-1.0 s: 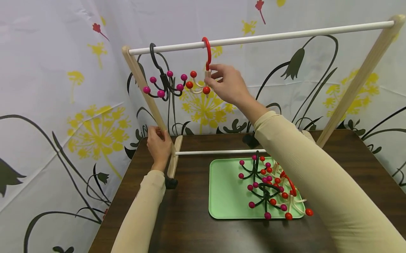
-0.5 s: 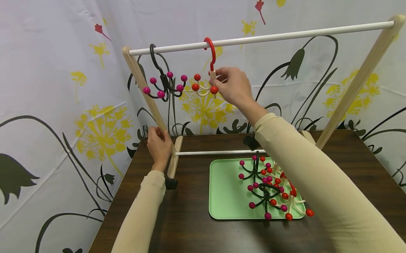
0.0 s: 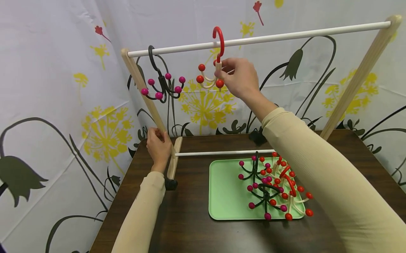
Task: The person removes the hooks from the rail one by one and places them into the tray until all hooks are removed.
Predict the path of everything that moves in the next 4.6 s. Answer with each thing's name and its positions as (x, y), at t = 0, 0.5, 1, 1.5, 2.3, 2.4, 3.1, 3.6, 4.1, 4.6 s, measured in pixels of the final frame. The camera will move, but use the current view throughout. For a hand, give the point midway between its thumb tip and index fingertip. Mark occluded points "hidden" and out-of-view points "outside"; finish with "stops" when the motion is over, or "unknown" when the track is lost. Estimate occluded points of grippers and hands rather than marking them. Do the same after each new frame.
red and cream hook with red balls: (218, 68) (231, 82) (228, 135) (223, 161) (225, 173) stops
black hook with magenta balls: (162, 81) (162, 81) (162, 81) (162, 81) (162, 81) (162, 81) (162, 81) (162, 81) (162, 81) (170, 80)
right hand: (209, 71) (220, 85) (220, 134) (215, 161) (216, 170) (216, 171) (218, 165) (216, 150) (184, 109) (169, 94)

